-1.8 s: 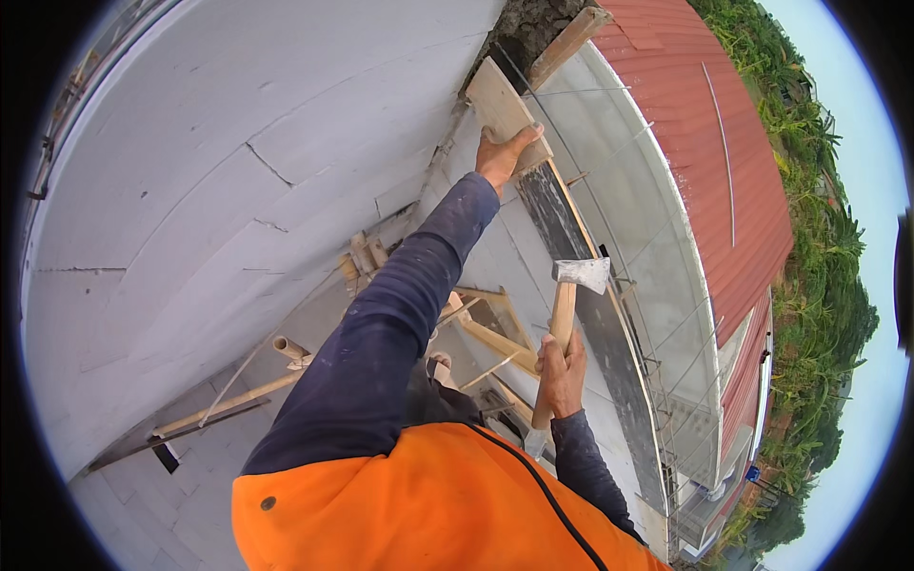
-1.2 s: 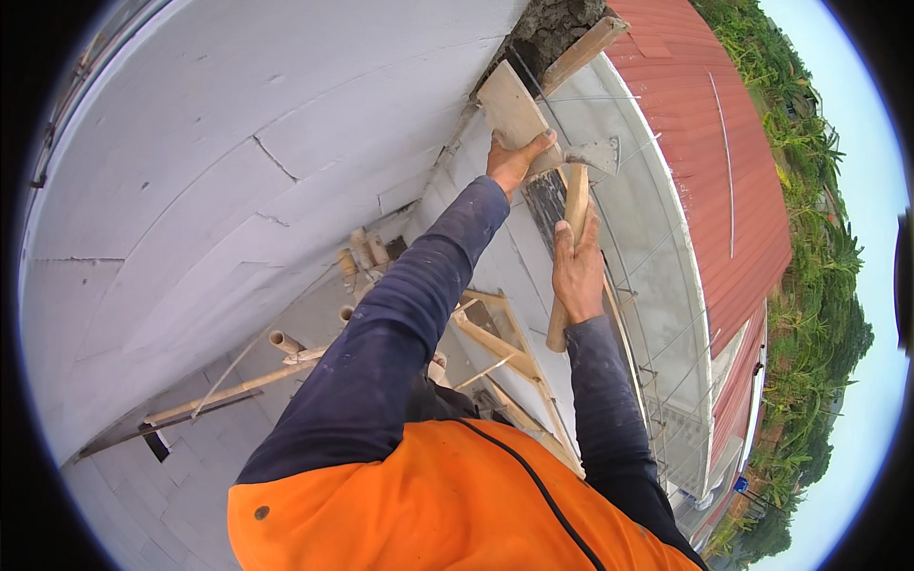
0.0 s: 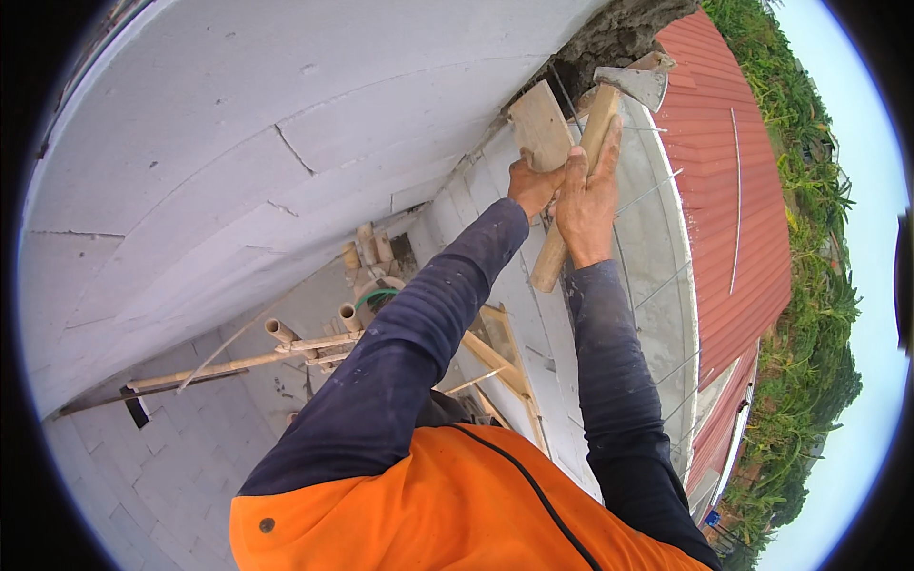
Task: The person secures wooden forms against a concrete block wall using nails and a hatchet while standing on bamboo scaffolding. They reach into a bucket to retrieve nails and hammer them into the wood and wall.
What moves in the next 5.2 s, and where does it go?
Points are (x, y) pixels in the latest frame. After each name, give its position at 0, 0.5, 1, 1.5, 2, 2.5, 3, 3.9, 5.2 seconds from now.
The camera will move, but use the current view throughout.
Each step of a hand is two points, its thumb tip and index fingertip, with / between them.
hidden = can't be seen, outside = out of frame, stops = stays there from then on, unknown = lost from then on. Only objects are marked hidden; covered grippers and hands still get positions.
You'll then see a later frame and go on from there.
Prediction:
hatchet with wooden handle: (591, 146) (613, 164) (607, 240) (599, 212) (607, 184) (633, 248) (584, 247) (512, 168) (515, 160)
short light wooden board: (543, 136) (543, 139) (536, 137) (532, 138) (540, 141) (536, 135) (448, 224) (368, 352) (352, 352)
left hand: (571, 161)/(527, 151) (572, 160)/(526, 151) (557, 143)/(518, 148) (554, 147)/(512, 150) (578, 165)/(511, 146) (570, 148)/(508, 138) (458, 256)/(434, 200) (381, 378)/(359, 324) (363, 379)/(340, 330)
right hand: (568, 154)/(605, 121) (600, 161)/(626, 135) (593, 249)/(623, 221) (592, 214)/(618, 182) (591, 188)/(616, 156) (604, 263)/(631, 238) (567, 256)/(559, 249) (508, 155)/(499, 183) (518, 149)/(502, 185)

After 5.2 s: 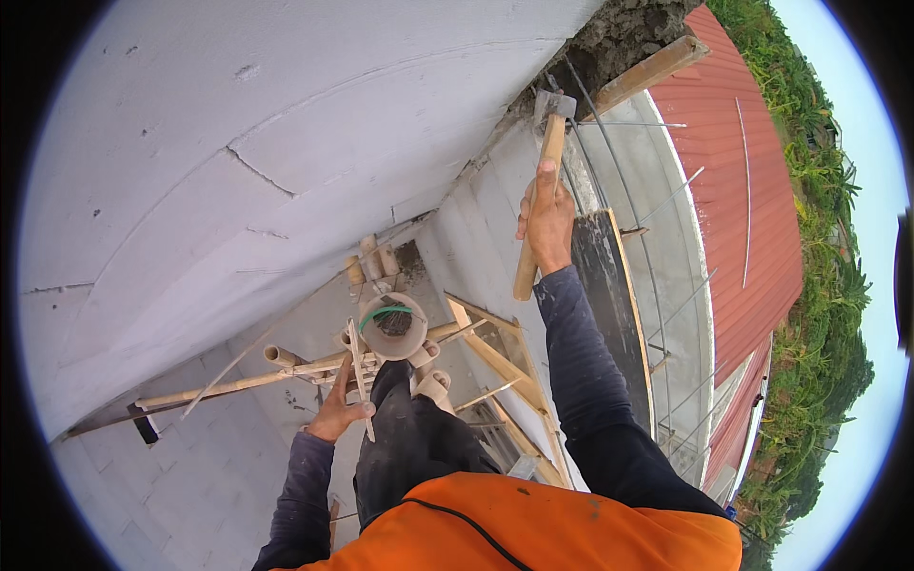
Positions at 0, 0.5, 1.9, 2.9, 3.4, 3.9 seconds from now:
hatchet with wooden handle: (547, 168) (586, 146) (536, 187) (540, 175) (554, 177) (534, 166)
short light wooden board: (361, 380) (360, 379) (367, 369) (350, 364) (363, 373) (359, 373)
right hand: (551, 156)/(531, 197) (585, 163)/(547, 188) (535, 173)/(523, 204) (534, 180)/(513, 198) (549, 180)/(526, 198) (536, 166)/(512, 198)

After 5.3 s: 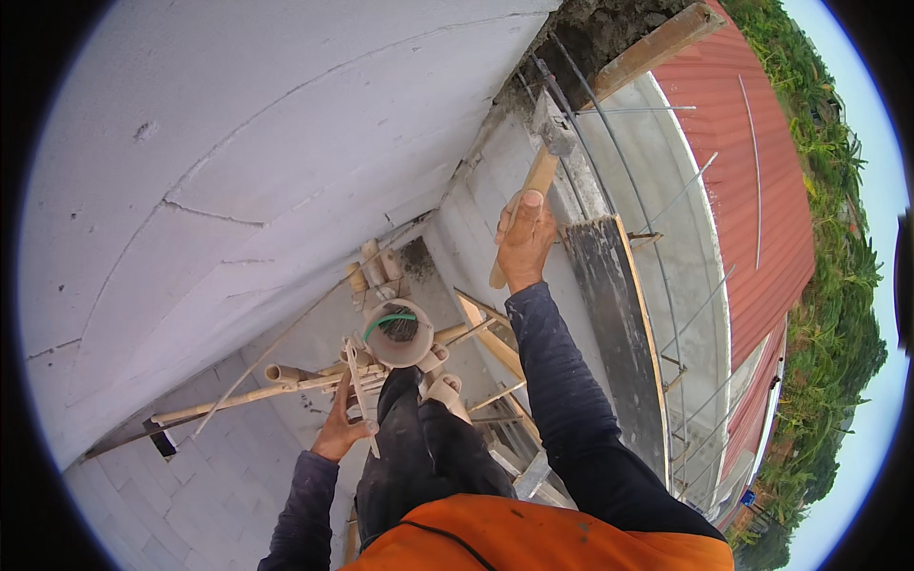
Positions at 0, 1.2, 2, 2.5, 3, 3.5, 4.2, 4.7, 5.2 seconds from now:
hatchet with wooden handle: (537, 183) (612, 406) (641, 285) (631, 157) (628, 148) (678, 223) (605, 152) (613, 160) (643, 248)
short light wooden board: (363, 400) (565, 137) (564, 139) (567, 140) (565, 142) stops
left hand: (379, 431)/(346, 369) (610, 159)/(526, 143) (612, 162)/(527, 145) (611, 165)/(524, 152) (608, 168)/(521, 155) (584, 152)/(522, 150) (572, 148)/(519, 150) stops
right hand: (536, 191)/(511, 210) (620, 429)/(583, 425) (631, 300)/(665, 252) (635, 174)/(646, 118) (625, 167)/(637, 111) (665, 240)/(687, 185) (612, 166)/(630, 106) (613, 177)/(627, 125) (640, 255)/(662, 201)

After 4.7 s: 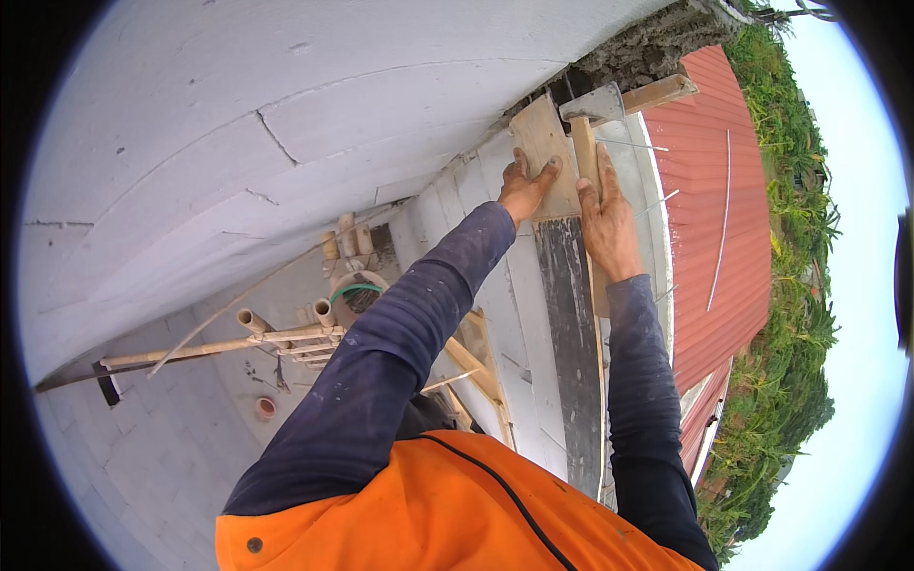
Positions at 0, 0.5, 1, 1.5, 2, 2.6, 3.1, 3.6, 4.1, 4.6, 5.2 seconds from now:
hatchet with wooden handle: (588, 174) (600, 243) (607, 236) (599, 227) (615, 282) (515, 403) (472, 446) (459, 422) (458, 385) (461, 368) (444, 317)
short light wooden board: (547, 156) (546, 157) (543, 155) (545, 157) (550, 159) (542, 182) stops
left hand: (558, 162)/(512, 154) (554, 162)/(511, 151) (551, 159)/(508, 147) (552, 161)/(508, 148) (553, 157)/(514, 156) (617, 554)/(648, 545) (451, 556)/(481, 539) (369, 335)/(367, 329) (361, 306)/(359, 304) (364, 306)/(361, 299) (395, 305)/(402, 294)
right hand: (586, 186)/(605, 151) (597, 247)/(620, 212) (599, 247)/(625, 209) (590, 237)/(618, 200) (594, 291)/(617, 275) (463, 431)/(475, 424) (464, 451)/(475, 440) (450, 416)/(453, 420) (447, 382)/(453, 388) (449, 370)/(460, 363) (433, 324)/(439, 316)

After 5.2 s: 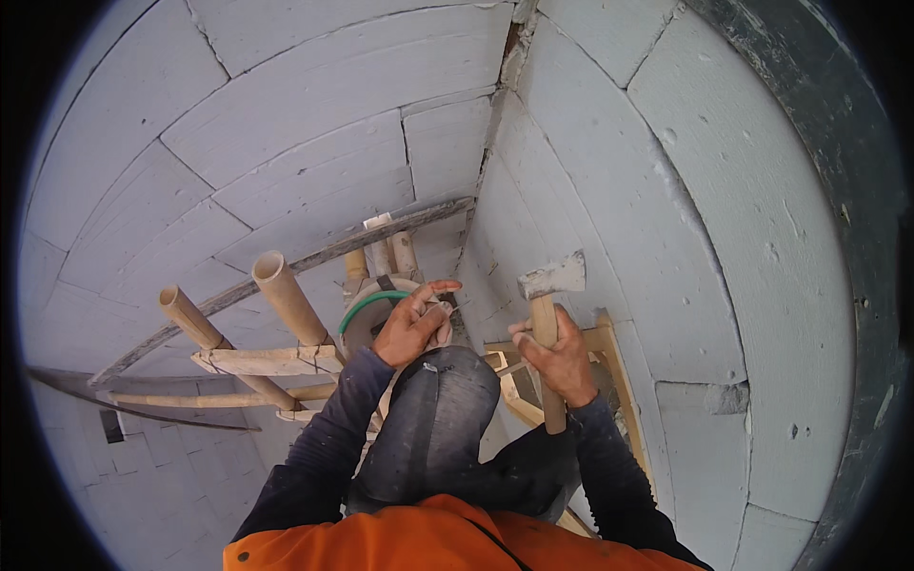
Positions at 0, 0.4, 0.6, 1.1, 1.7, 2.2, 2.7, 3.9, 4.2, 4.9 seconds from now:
hatchet with wooden handle: (546, 325) (605, 281) (634, 266) (655, 254) (655, 251) (686, 162) (742, 103) outside hidden hidden
steel nail: (436, 303) (530, 274) (559, 254) (582, 109) outside outside outside outside outside outside
left hand: (447, 311)/(459, 293) (524, 260)/(546, 235) (548, 258)/(563, 237) (564, 99)/(570, 103) outside outside outside outside stops
right hand: (524, 342)/(534, 327) (563, 270)/(581, 253) (594, 251)/(612, 246) (628, 249)/(644, 226) (646, 238)/(651, 216) (677, 154)/(692, 129) (726, 112)/(752, 81) outside unknown

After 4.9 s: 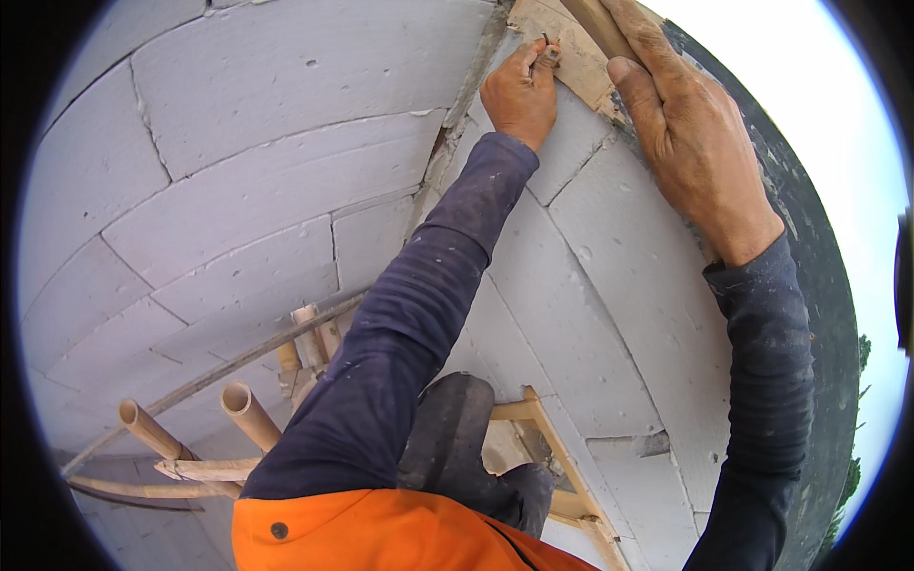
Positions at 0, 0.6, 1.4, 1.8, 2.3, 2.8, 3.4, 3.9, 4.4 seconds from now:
hatchet with wooden handle: (607, 31) (595, 57) (596, 190) (637, 176) (636, 166) (599, 61) (607, 7) (581, 58) (585, 59)
left hand: (551, 49)/(539, 42) (551, 59)/(543, 52) (558, 87)/(555, 59) stops
right hand: (614, 76)/(616, 28) (617, 100)/(622, 48) (620, 235)/(613, 173) (643, 201)/(618, 147) (651, 195)/(631, 137) (618, 92)/(635, 59) (598, 50)/(612, 4) (591, 76)/(612, 38) (598, 92)/(606, 40)

